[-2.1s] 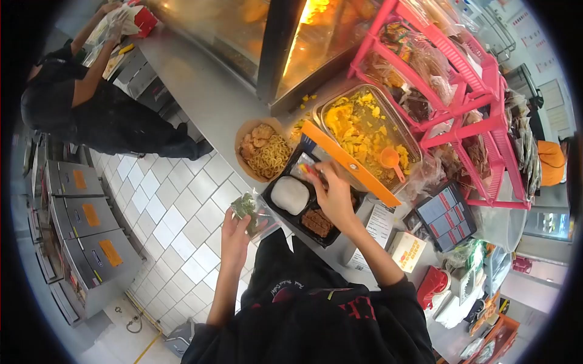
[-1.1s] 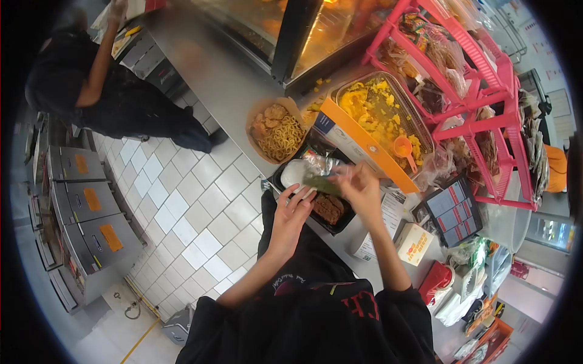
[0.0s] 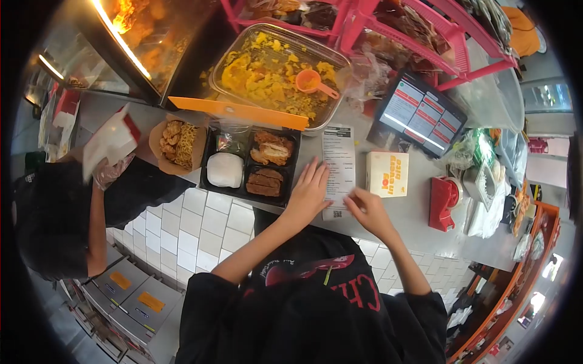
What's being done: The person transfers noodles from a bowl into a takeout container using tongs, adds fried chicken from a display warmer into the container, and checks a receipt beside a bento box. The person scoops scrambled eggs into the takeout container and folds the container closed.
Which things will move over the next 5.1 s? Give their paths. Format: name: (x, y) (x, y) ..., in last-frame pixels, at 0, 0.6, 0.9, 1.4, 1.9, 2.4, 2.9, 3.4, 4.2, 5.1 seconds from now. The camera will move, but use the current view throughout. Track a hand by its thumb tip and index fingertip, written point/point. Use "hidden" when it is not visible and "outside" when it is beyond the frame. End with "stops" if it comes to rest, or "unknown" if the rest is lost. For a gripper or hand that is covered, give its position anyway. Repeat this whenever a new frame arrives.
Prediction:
orange-lidded bento box: (249, 157) (249, 157) (249, 159) (296, 171) (288, 168) (286, 170) (289, 166) (292, 179) (288, 180) (285, 184)
left hand: (332, 198)/(330, 171) (315, 191)/(310, 165) (198, 186)/(197, 177) (248, 210)/(246, 197) (242, 207)/(238, 197) (236, 194)/(233, 188) (252, 129)/(228, 106) (240, 175)/(241, 160) (237, 205)/(237, 205) (242, 212)/(233, 206)
right hand: (347, 201)/(350, 203) (328, 198)/(334, 202) (288, 189)/(295, 194) (347, 198)/(345, 195) (343, 197)/(343, 187) (338, 176)/(347, 163) (333, 126)/(349, 114) (357, 168)/(347, 155) (336, 197)/(331, 205) (330, 205)/(339, 203)

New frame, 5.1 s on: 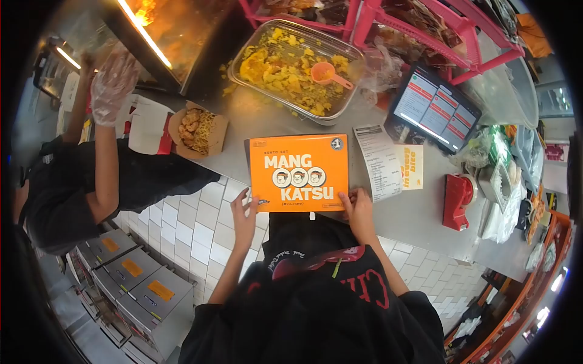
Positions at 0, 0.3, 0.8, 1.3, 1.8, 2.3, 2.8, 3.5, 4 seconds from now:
orange-lidded bento box: (299, 173) (296, 182) (294, 202) (304, 223) (379, 243) (439, 232) (428, 272) (504, 231) (509, 227)
printed paper receipt: (378, 162) (378, 162) (378, 162) (378, 162) (378, 162) (378, 162) (378, 162) (382, 171) (333, 259)
left hand: (255, 198)/(247, 192) (257, 201)/(261, 198) (258, 216)/(249, 198) (262, 239)/(258, 221) (346, 266)/(325, 242) (398, 253)/(400, 236) (411, 282)/(405, 264) (374, 174)/(344, 150) (338, 260)/(325, 241)
right hand: (342, 195)/(352, 195) (342, 193)/(352, 188) (340, 219)/(345, 206) (391, 256)/(398, 246) (473, 230)/(469, 228) (445, 279)/(442, 276) (470, 233)/(460, 233) (499, 247)/(496, 239) (396, 183)/(402, 155)

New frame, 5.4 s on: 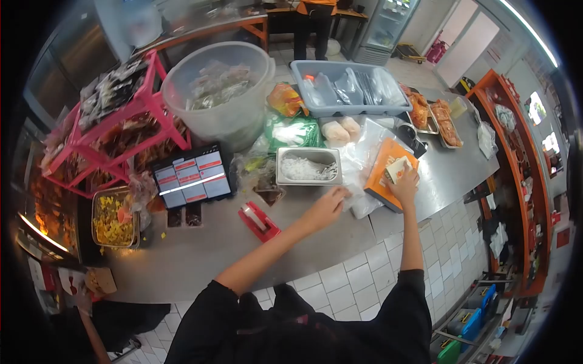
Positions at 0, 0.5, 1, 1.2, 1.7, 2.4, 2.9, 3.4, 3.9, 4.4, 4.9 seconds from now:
small cream box with orange lettering: (398, 170) (425, 196) (417, 171) (398, 164) (398, 172) stops
brown takeout container of noodles and chicken: (100, 281) (100, 281) (100, 281) (100, 281) (100, 281) (116, 279) (187, 258) (196, 250) stops
printed paper receipt: hidden hidden hidden hidden hidden hidden hidden (33, 234) (86, 253) (116, 264) (160, 259)
left hand: (342, 204)/(351, 192) (407, 211)/(419, 196) (386, 180)/(382, 155) (361, 198)/(360, 178) (115, 301)/(112, 297) (116, 292)/(115, 282) (38, 246)/(37, 245) unknown
right hand: (383, 180)/(407, 161) (412, 200)/(433, 188) (404, 178)/(430, 166) (385, 173)/(405, 160) (233, 220)/(233, 222) (121, 290)/(110, 264) (179, 281)/(183, 265) unknown

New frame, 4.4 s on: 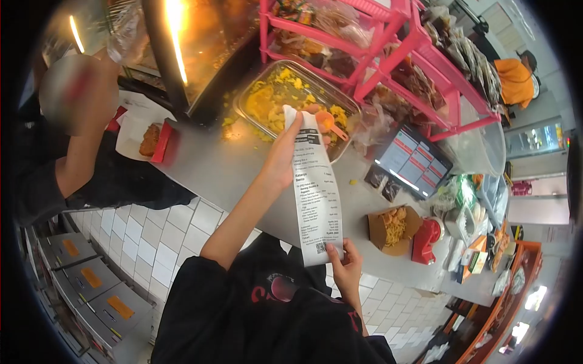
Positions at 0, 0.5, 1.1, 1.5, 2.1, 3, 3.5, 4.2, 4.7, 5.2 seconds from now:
printed paper receipt: (315, 187) (341, 205) (276, 199) stops
orange plastic scoop: (326, 122) (326, 122) (326, 122) (317, 121) (256, 100) (286, 111) (293, 118) (316, 90) (294, 112) (254, 101)
left hand: (301, 116)/(314, 107) (323, 218)/(329, 199) (319, 223)/(327, 209) (317, 199)/(328, 186) (248, 120)/(246, 122) (254, 120)/(243, 114) (253, 121)/(236, 108) stops
right hand: (329, 245)/(328, 242) (330, 239)/(329, 238) (345, 184)/(348, 170) (331, 128)/(332, 118) (271, 114)/(269, 107) (310, 117)/(307, 113) (314, 132)/(308, 125) (324, 118)/(322, 112) (295, 128)/(297, 127) (268, 101)/(266, 104)

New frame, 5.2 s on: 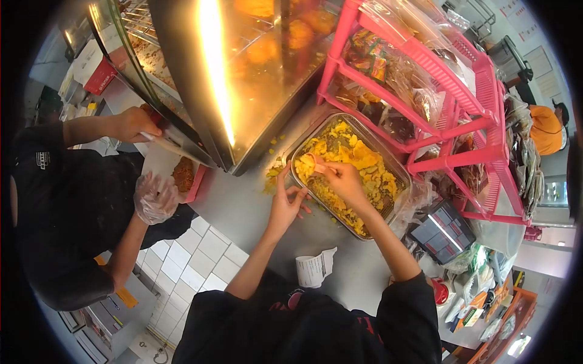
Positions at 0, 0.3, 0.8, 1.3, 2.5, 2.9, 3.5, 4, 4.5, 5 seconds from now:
printed paper receipt: (315, 268) (315, 268) (329, 267) (341, 265) (356, 288) (350, 291) (361, 303) (386, 305) (384, 293) (371, 273)
orange plastic scoop: (308, 165) (330, 169) (361, 189) (373, 193) (413, 305) (404, 257) (352, 181) stops
left hand: (306, 189)/(287, 164) (292, 205)/(282, 183) (320, 271)/(322, 254) (329, 262)/(334, 246) (346, 276)/(353, 270) (340, 275)/(347, 268) (370, 280)/(385, 263) (408, 271)/(417, 267) (404, 259)/(403, 247) (263, 308)/(244, 308)
right hand: (324, 169)/(320, 169) (349, 180)/(342, 178) (381, 213)/(376, 208) (395, 226)/(386, 219) (418, 321)/(417, 316) (420, 288)/(413, 282) (349, 322)/(346, 313) (355, 333)/(353, 327) (356, 314)/(347, 315) (352, 293)/(353, 296)

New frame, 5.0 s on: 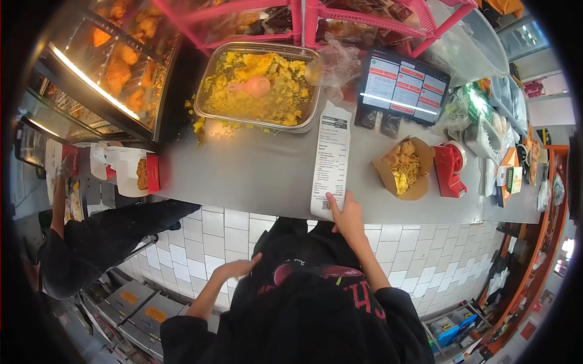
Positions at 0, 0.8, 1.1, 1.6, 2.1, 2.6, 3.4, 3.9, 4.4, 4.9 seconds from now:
printed paper receipt: (332, 160) (334, 159) (334, 159) (334, 159) (334, 159) (334, 159) (343, 209) (348, 179) (350, 168) (332, 159)
left hand: (261, 258)/(250, 269) (325, 197)/(324, 151) (326, 197)/(320, 146) (325, 197)/(320, 146) (323, 188)/(322, 143) (324, 185)/(327, 159) (318, 165)/(341, 159) (299, 101)/(317, 71) (324, 93)/(327, 95) (330, 185)/(329, 160)
right hand: (329, 195)/(339, 201) (342, 246)/(358, 244) (357, 248)/(366, 251) (325, 159)/(330, 161) (338, 219)/(348, 225) (348, 217)/(356, 210) (362, 226)/(359, 217) (380, 227)/(381, 217) (364, 219)/(360, 216) (365, 239)/(362, 227)

